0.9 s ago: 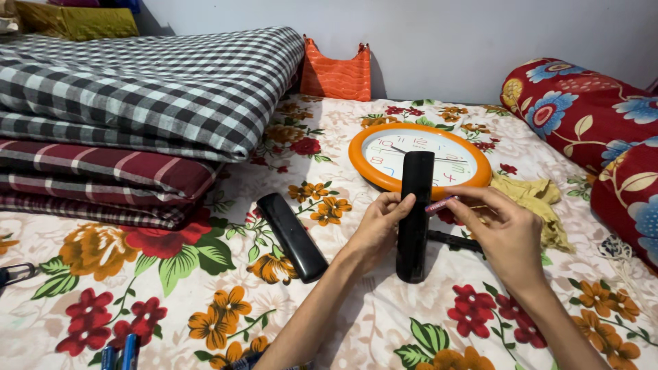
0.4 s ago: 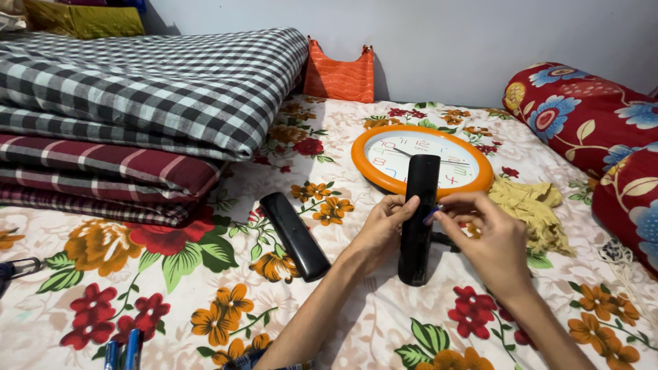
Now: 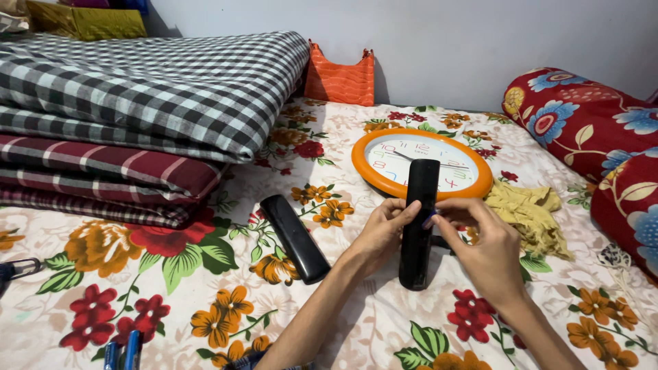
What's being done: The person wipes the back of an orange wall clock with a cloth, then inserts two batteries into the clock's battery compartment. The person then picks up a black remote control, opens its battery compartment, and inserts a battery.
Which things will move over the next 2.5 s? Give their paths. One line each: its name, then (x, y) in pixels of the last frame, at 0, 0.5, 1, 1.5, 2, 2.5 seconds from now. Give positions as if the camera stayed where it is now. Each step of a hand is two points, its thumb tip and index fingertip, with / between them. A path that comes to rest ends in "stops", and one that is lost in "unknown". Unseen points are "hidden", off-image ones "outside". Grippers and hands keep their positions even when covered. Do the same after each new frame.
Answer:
small pink battery: (430, 221) (432, 221) (428, 227) (424, 229) (424, 232) (427, 235)
left hand: (416, 203)/(419, 208) (422, 210)/(418, 205) (419, 210)/(415, 204) (417, 211)/(417, 192) (419, 214)/(418, 190) (422, 215)/(421, 192)
right hand: (439, 220)/(444, 206) (439, 218)/(446, 206) (434, 223)/(441, 212) (432, 224)/(436, 217) stops

